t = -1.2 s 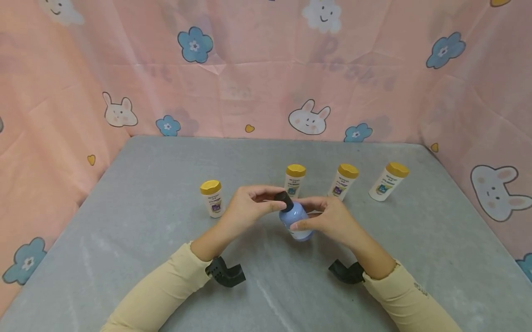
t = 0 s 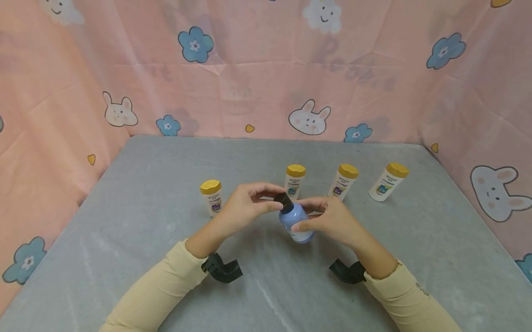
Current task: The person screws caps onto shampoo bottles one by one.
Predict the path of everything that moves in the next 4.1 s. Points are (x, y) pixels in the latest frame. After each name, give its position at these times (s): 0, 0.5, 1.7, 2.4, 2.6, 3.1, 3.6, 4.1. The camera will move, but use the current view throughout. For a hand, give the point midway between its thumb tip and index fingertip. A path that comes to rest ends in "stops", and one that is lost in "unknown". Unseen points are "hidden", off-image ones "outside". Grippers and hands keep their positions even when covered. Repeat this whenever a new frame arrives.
blue shampoo bottle: (297, 223) (296, 223) (296, 225) (297, 229) (297, 227) (293, 225) (283, 211) (272, 194)
black bottle cap: (283, 203) (284, 204) (282, 206) (283, 210) (284, 207) (283, 203) (276, 190) (270, 176)
left hand: (292, 198) (290, 198) (291, 201) (292, 205) (292, 203) (292, 200) (286, 186) (282, 173)
right hand: (299, 215) (298, 215) (297, 217) (298, 221) (298, 220) (296, 215) (300, 208) (303, 202)

